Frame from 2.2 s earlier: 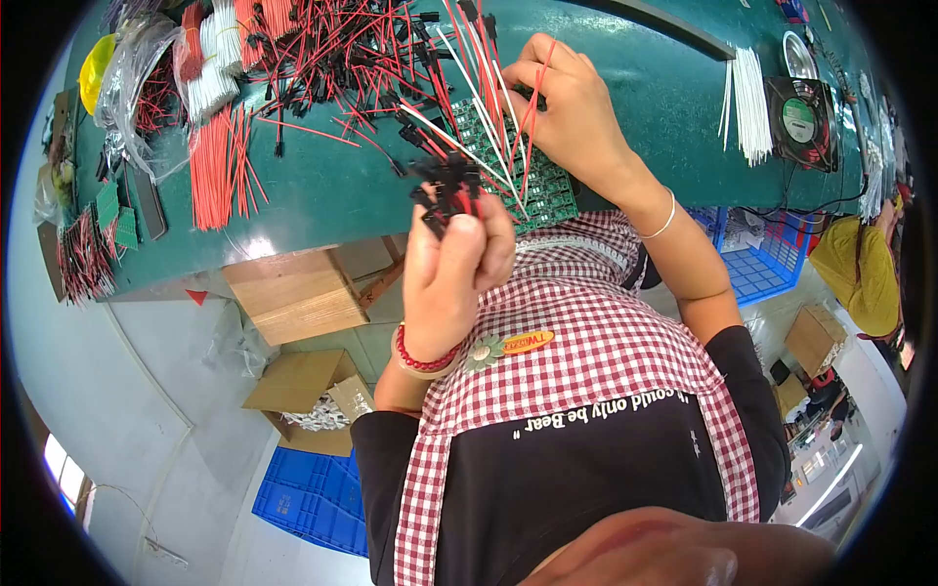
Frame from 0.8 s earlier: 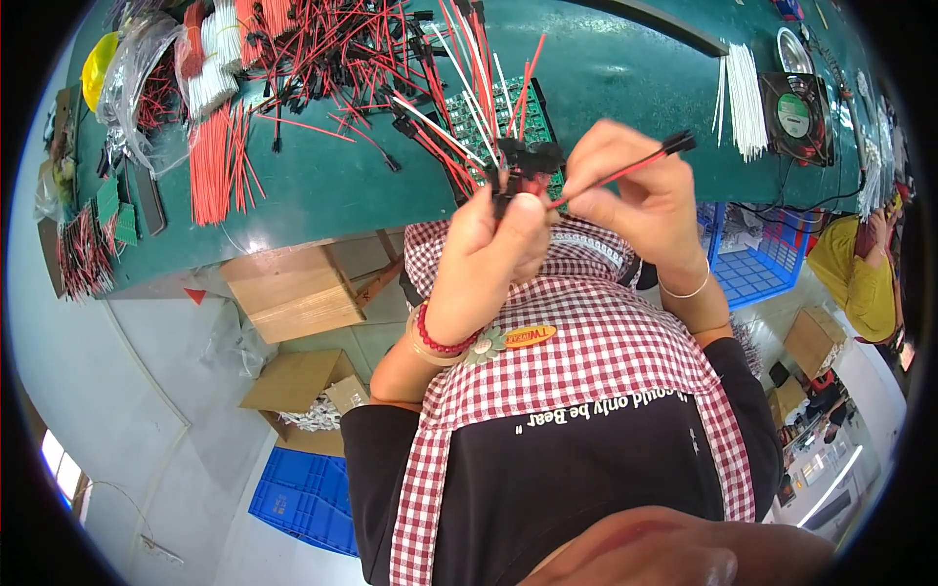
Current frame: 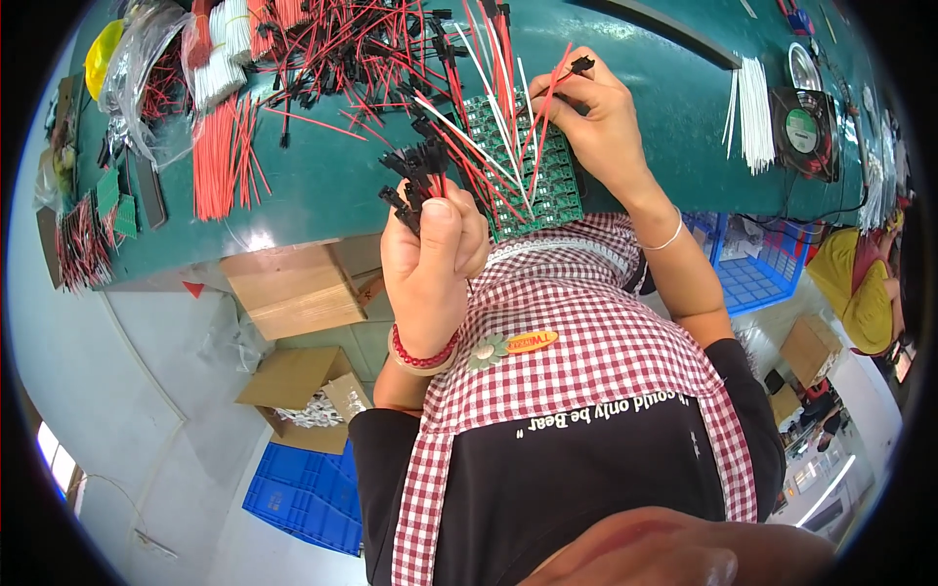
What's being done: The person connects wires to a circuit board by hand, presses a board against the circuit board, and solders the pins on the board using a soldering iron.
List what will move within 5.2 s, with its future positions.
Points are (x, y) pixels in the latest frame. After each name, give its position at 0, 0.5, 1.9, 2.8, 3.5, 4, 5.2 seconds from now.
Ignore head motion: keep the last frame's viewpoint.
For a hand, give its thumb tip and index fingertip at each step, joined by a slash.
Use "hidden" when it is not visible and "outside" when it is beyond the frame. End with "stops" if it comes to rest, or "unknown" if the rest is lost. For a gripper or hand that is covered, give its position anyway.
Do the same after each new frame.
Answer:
bunch of red and black connector wires: (421, 179) (421, 177) (508, 176) (482, 192) (433, 184) (435, 186) (506, 190)
red and black connector wire: hidden hidden hidden (642, 128) (554, 91) (545, 98) (521, 85)
left hand: (433, 198)/(465, 206) (437, 197)/(462, 200) (527, 202)/(544, 206) (510, 209)/(522, 199) (456, 200)/(470, 193) (460, 199)/(473, 193) (518, 201)/(531, 203)
right hand: (535, 106)/(531, 87) (538, 106)/(538, 90) (602, 111)/(608, 105) (581, 157)/(588, 144) (540, 122)/(545, 107) (535, 127)/(543, 112) (550, 205)/(559, 192)

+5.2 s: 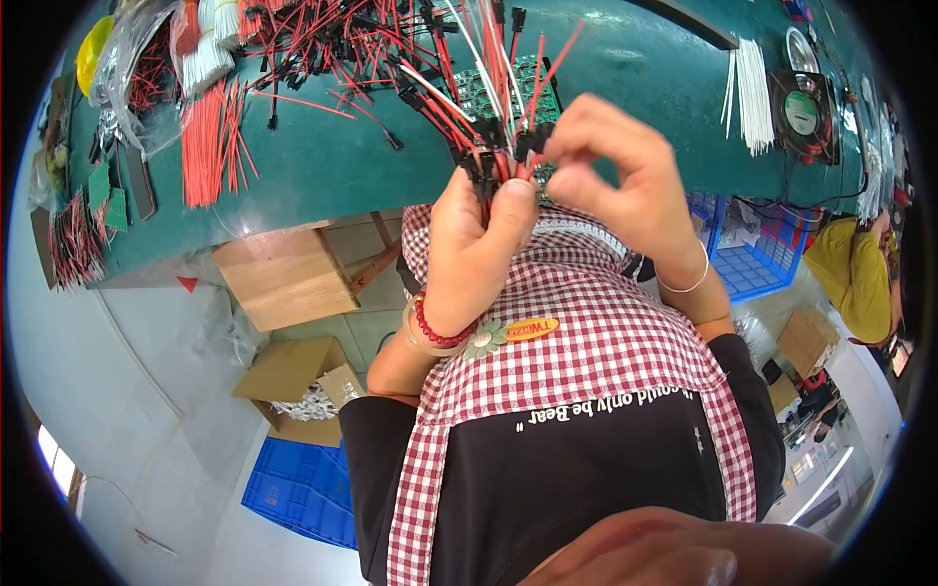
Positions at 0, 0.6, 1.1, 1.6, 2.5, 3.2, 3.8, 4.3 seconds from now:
bunch of red and black connector wires: (498, 164) (507, 174) (495, 170) (428, 174) (437, 169) (480, 166) (515, 197) (454, 187)
red and black connector wire: (533, 154) (600, 153) (634, 142) (556, 82) (560, 88) (546, 79) stops
red and black connector wire: hidden hidden hidden hidden hidden hidden (601, 187) (597, 113)
left hand: (511, 175)/(524, 177) (534, 187)/(536, 193) (512, 191)/(529, 198) (454, 184)/(479, 194) (460, 180)/(483, 191) (504, 183)/(516, 180) (540, 212)/(538, 208) (488, 201)/(489, 195)
right hand: (544, 178)/(553, 165) (611, 139)/(624, 136) (576, 160)/(577, 145) (534, 111)/(535, 99) (538, 115)/(541, 103) (557, 122)/(566, 103) (557, 206)/(559, 194) (553, 129)/(555, 116)

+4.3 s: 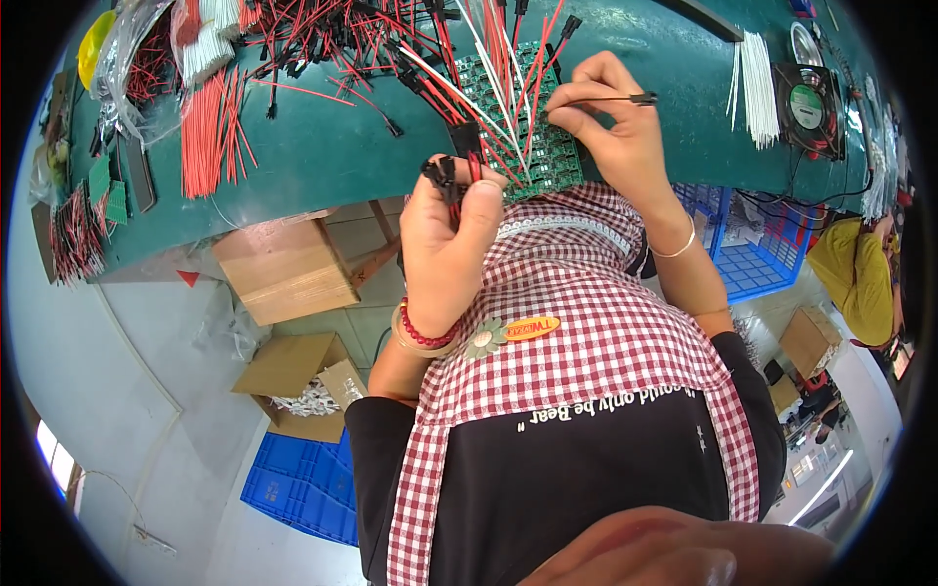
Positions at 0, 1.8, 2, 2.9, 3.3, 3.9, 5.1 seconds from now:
bunch of red and black connector wires: (454, 173) (463, 174) (472, 172) (507, 196) (522, 202) (428, 191) (456, 196)
red and black connector wire: (601, 100) (568, 116) (541, 90) (524, 90) stops
red and black connector wire: hidden hidden hidden (599, 176) (609, 187) (591, 108) (547, 134)
left hand: (489, 187)/(490, 182) (492, 186)/(494, 182) (500, 186)/(510, 179) (543, 203)/(543, 204) (552, 212)/(552, 221) (463, 185)/(482, 194) (489, 193)/(502, 201)
right hand: (556, 116)/(558, 103) (542, 122)/(548, 113) (537, 119)/(547, 108) (575, 197)/(573, 174) (569, 216)/(565, 199) (555, 126)/(554, 116) (531, 139)/(541, 131)

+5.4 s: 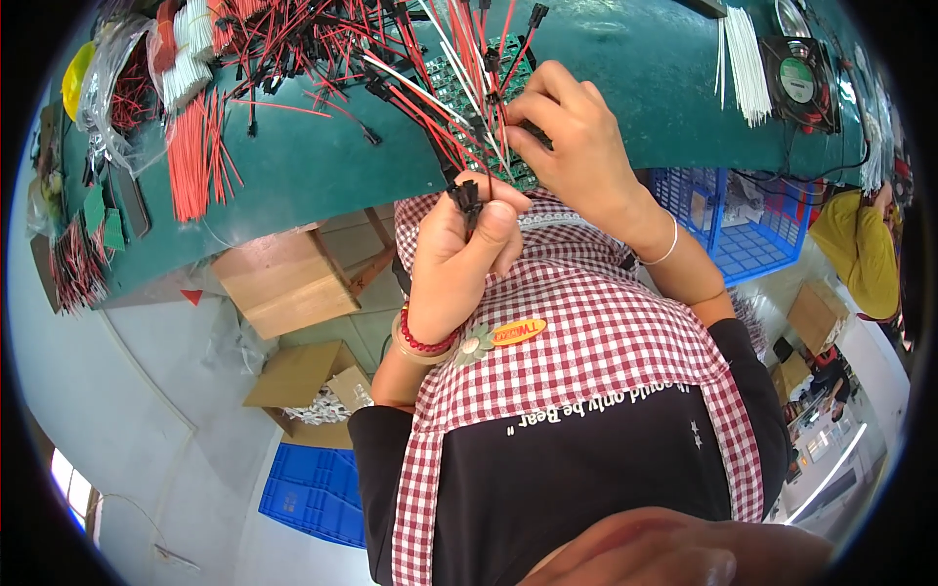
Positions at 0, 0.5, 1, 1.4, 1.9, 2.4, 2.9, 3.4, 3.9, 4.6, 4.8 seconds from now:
bunch of red and black connector wires: (466, 199) (500, 204) (515, 214) (456, 209) (455, 211) (457, 211) (464, 204) (502, 202) (503, 205) (149, 466) (196, 577)
red and black connector wire: hidden (564, 165) (576, 166) (573, 109) (563, 109) (560, 116) (549, 136) hidden hidden hidden hidden
red and black connector wire: hidden hidden hidden hidden hidden hidden hidden (537, 196) (576, 179) (647, 142) (641, 138)
left hand: (508, 201)/(520, 204) (530, 204)/(546, 225) (542, 219)/(551, 233) (494, 209)/(502, 204) (494, 210)/(500, 216) (496, 209)/(502, 214) (496, 215)/(506, 198) (521, 211)/(533, 201) (528, 213)/(530, 217) (157, 421)/(128, 403) unknown
right hand: (508, 136)/(516, 119) (544, 181)/(550, 171) (553, 205)/(552, 194) (545, 136)/(547, 128) (537, 128)/(538, 121) (536, 135)/(540, 126) (531, 146)/(544, 140) (536, 193)/(543, 178) (553, 201)/(550, 189) (591, 165)/(596, 157) (606, 151)/(617, 146)

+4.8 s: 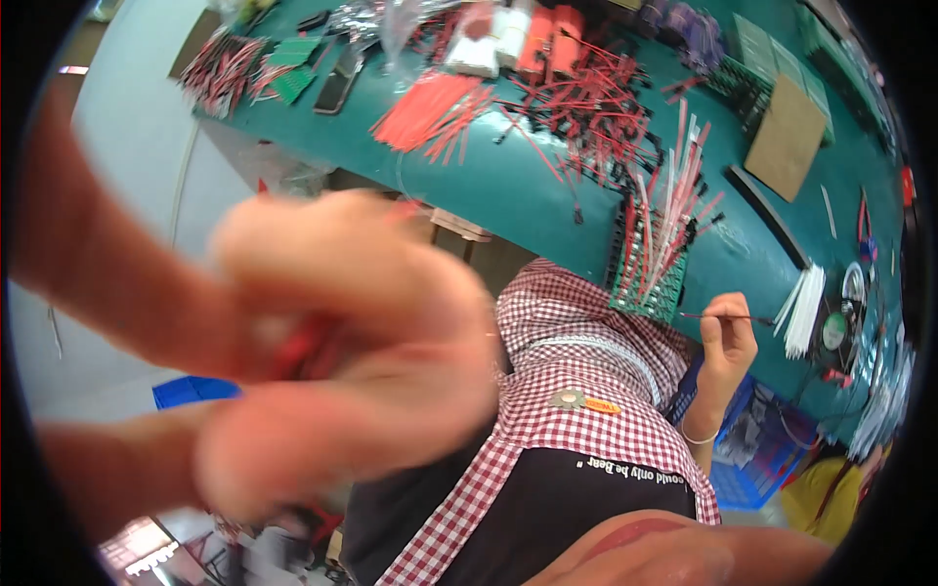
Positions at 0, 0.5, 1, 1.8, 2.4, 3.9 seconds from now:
bunch of red and black connector wires: (305, 349) (348, 474) (456, 245) (506, 242) (619, 285) (596, 301)
red and black connector wire: (725, 315) (712, 300) (691, 293) (677, 297) (657, 282) hidden
left hand: (152, 466)/(43, 322) (326, 392)/(317, 358) (480, 235)/(505, 220) (534, 240)/(548, 228) (625, 293)/(622, 292) (618, 311)/(608, 305)
right hand: (702, 313)/(709, 314) (685, 300)/(687, 295) (667, 295)/(669, 289) (661, 297)/(667, 291) (653, 295)/(665, 289) (661, 304)/(664, 297)

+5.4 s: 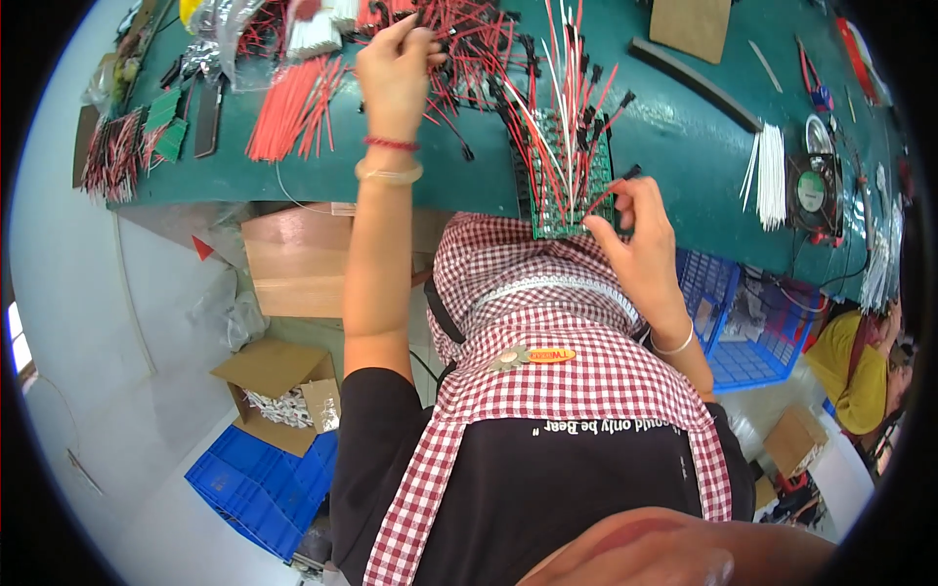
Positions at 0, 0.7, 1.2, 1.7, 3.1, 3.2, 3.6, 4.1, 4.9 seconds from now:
bunch of plain red wires: (308, 110) (308, 110) (308, 103) (284, 109) (283, 108) (279, 115) (368, 104) (404, 121) (418, 130)
bunch of white wires: (769, 176) (769, 176) (778, 157) (777, 180) (772, 153) (772, 155) (787, 171) (800, 164) (853, 178)
left hand: (423, 30)/(418, 18) (293, 95)/(276, 103) (291, 102)/(274, 106) (262, 99)/(265, 107) (298, 104)/(290, 115) (285, 108)/(274, 116) (371, 106)/(386, 104) (372, 126)/(382, 121) (366, 133)/(378, 129)
right hand: (593, 221)/(613, 194) (750, 168)/(766, 170) (760, 173)/(772, 176) (776, 174)/(780, 174) (758, 170)/(762, 165) (758, 169)/(763, 165) (784, 168)/(783, 180) (738, 171)/(747, 176) (775, 179)/(770, 179)

